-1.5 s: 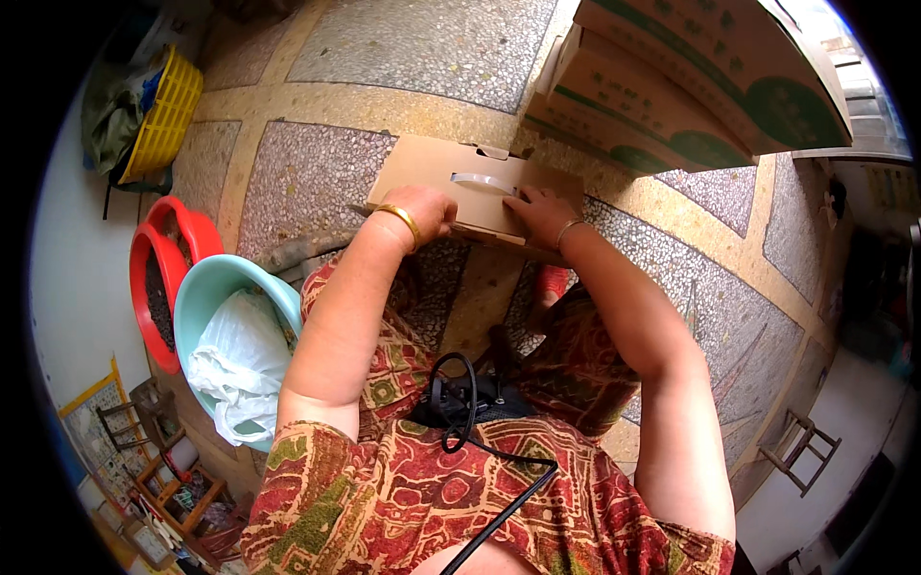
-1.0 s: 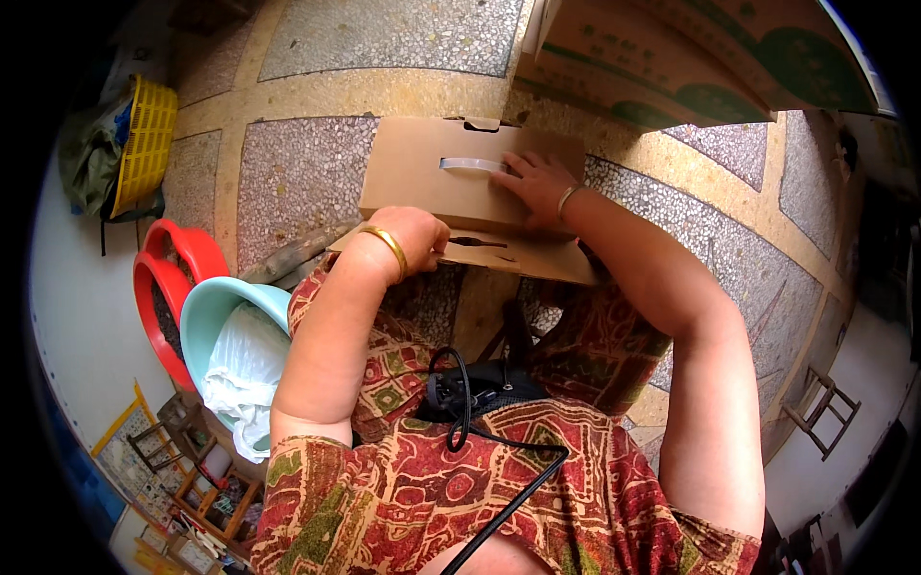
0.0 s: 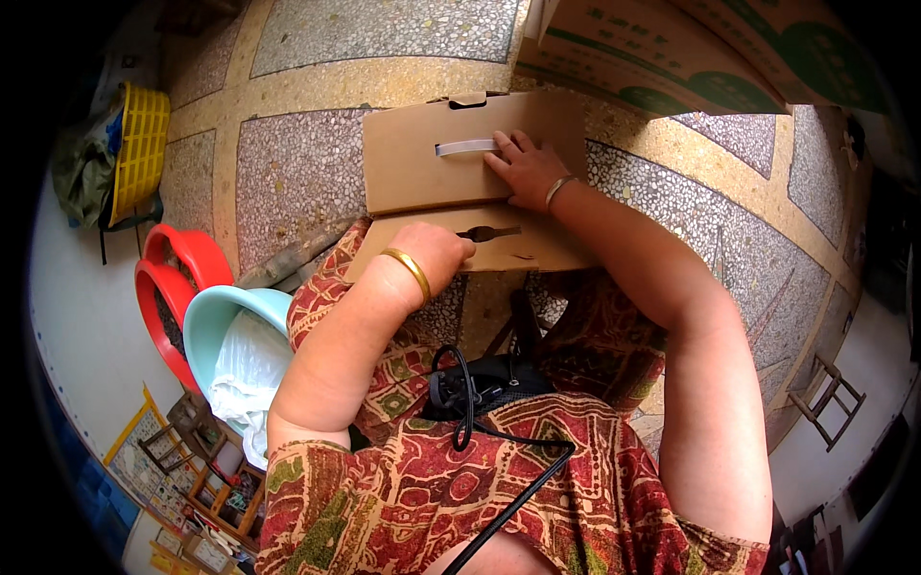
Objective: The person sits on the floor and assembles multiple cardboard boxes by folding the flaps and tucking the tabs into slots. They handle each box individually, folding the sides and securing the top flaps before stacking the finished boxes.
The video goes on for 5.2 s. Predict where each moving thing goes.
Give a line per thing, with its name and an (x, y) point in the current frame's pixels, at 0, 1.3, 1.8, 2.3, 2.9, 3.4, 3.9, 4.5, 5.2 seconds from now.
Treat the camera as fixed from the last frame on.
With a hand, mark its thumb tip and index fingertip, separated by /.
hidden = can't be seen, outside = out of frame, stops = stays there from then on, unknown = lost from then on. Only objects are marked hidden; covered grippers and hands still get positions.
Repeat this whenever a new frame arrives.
brown cardboard box with green print and white handle: (472, 172) (467, 155) (463, 161) (465, 159) (466, 179) (479, 199) (481, 203) stops
left hand: (452, 263)/(456, 256) (439, 169)/(436, 162) (434, 136)/(418, 115) (430, 121)/(415, 108) (436, 143)/(428, 132) (451, 181)/(449, 170) (459, 182)/(458, 170) (461, 164)/(458, 153) (457, 161)/(450, 148)
right hand: (516, 188)/(493, 156) (537, 110)/(538, 110) (505, 112)/(499, 108) (497, 103)/(488, 102) (489, 120)/(487, 115) (501, 153)/(488, 142) (482, 149)/(477, 145) (495, 139)/(491, 136) (493, 145)/(490, 141)

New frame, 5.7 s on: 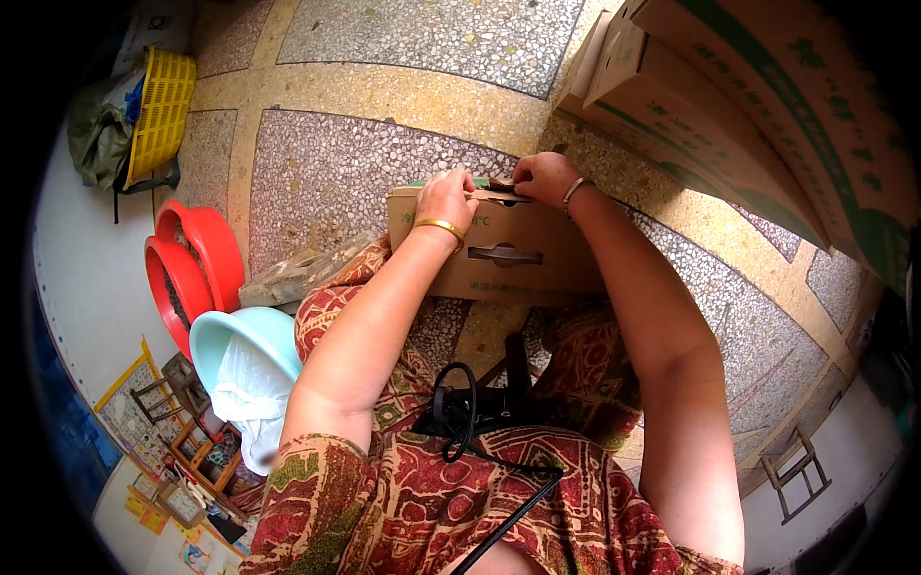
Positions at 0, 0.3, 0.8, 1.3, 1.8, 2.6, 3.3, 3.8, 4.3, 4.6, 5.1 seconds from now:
left hand: (475, 200)/(468, 187) (475, 202)/(472, 194) (475, 195)/(469, 190) (480, 195)/(475, 185) (479, 198)/(483, 188) (486, 213)/(481, 200) (494, 213)/(495, 208) (503, 218)/(500, 211) (492, 214)/(493, 210) (480, 218)/(485, 210) (475, 213)/(480, 193)
right hand: (518, 189)/(517, 183) (518, 191)/(517, 184) (515, 192)/(514, 189) (513, 193)/(513, 187) (515, 192)/(514, 184) (513, 201)/(515, 190) (513, 201)/(515, 192) (513, 202)/(515, 191) (504, 199)/(505, 192) (505, 192)/(502, 191) (498, 194)/(497, 193)

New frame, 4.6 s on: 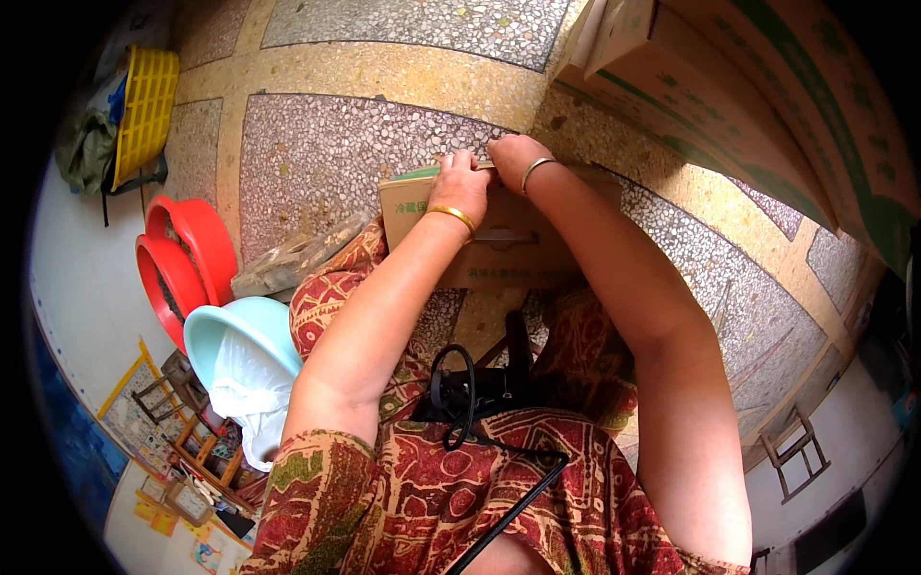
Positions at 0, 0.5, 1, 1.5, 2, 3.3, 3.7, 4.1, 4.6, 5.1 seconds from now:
left hand: (476, 189)/(480, 181) (471, 185)/(475, 164) (475, 179)/(477, 171) (477, 170)/(480, 164) (481, 184)/(482, 175) (499, 184)/(496, 176) (496, 203)/(495, 186) (502, 223)/(497, 188) (496, 211)/(482, 193) (480, 171)/(484, 148)
right hand: (500, 162)/(497, 161) (493, 164)/(492, 163) (502, 176)/(496, 166) (500, 170)/(497, 163) (502, 179)/(502, 163) (511, 161)/(508, 158) (507, 160)/(505, 158) (506, 158)/(504, 158) (497, 167)/(504, 166) (523, 156)/(522, 155)

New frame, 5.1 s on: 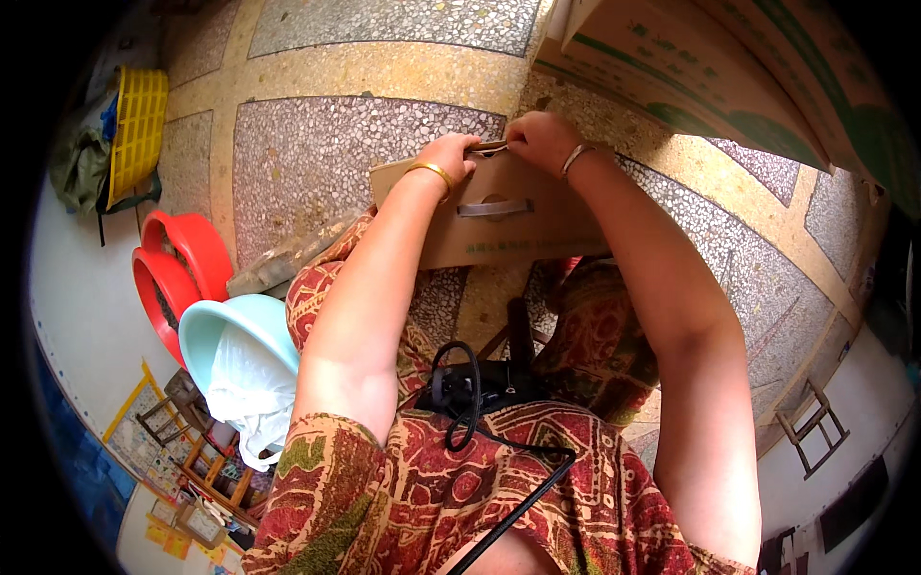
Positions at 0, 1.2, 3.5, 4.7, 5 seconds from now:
brown cardboard box with green print and white handle: (494, 206) (499, 171) hidden hidden hidden
left hand: (472, 164)/(475, 141) (455, 107)/(437, 77) (348, 275)/(357, 262) (341, 304)/(350, 288) (344, 340)/(347, 325)
right hand: (515, 144)/(514, 144) (502, 178)/(503, 170) unknown

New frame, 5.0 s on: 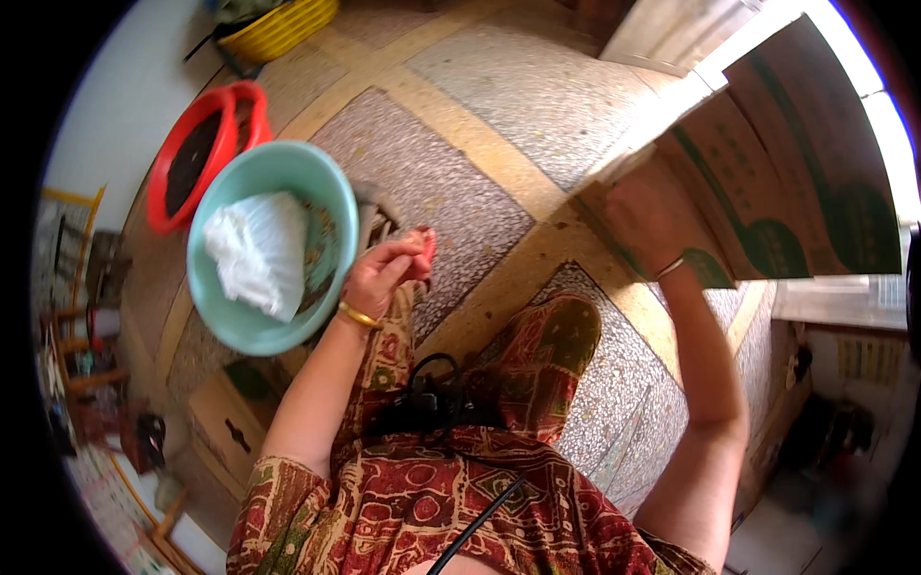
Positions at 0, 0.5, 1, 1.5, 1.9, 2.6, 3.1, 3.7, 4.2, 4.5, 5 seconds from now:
brown cardboard box with green print and white handle: (239, 420) (239, 420) (239, 420) (243, 419) (254, 416) (257, 414) (269, 413) (290, 402) (276, 390) (252, 404) (151, 401)
left hand: (404, 257)/(416, 249) (393, 295)/(405, 283) (261, 454)/(242, 464) (280, 456)/(288, 452) (282, 437)/(295, 430) (295, 423)/(301, 424) (334, 439)/(344, 439) (311, 455)/(324, 448) (289, 444)/(298, 435) (258, 454)/(262, 440) (166, 469)/(164, 447)
right hand: (616, 207)/(618, 200) (564, 281)/(569, 278) (580, 261)/(583, 260) (591, 279)/(596, 276) (585, 287)/(590, 288) (590, 282)/(594, 278) (608, 277)/(613, 273) (608, 274)/(614, 269) (607, 273)/(613, 270) (604, 274)/(610, 271) (601, 280)/(606, 277)

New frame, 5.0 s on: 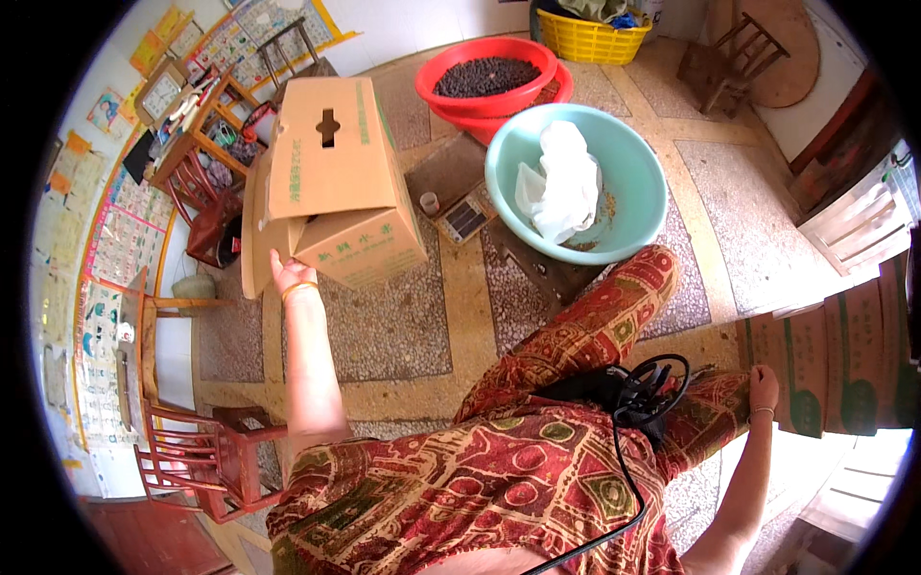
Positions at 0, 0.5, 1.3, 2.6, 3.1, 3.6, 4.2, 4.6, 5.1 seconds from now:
brown cardboard box with green print and white handle: (334, 184) outside (743, 245) (716, 288) (725, 290) (728, 301) (716, 300) (720, 312) (713, 308)
left hand: (269, 249)/(286, 234) (406, 3)/outside (716, 200)/(717, 200) (673, 295)/(664, 288) (704, 288)/(708, 263) (691, 331)/(722, 300) (677, 358)/(707, 346) (673, 364)/(701, 355) (681, 358)/(704, 351)
right hand: (756, 368)/(757, 370) (749, 378)/(750, 379) (743, 396)/(741, 397) (710, 317)/(731, 315) (685, 311)/(717, 295) (747, 362)/(759, 355) (733, 327)/(746, 322) (749, 357)/(749, 354) (752, 355)/(751, 347)

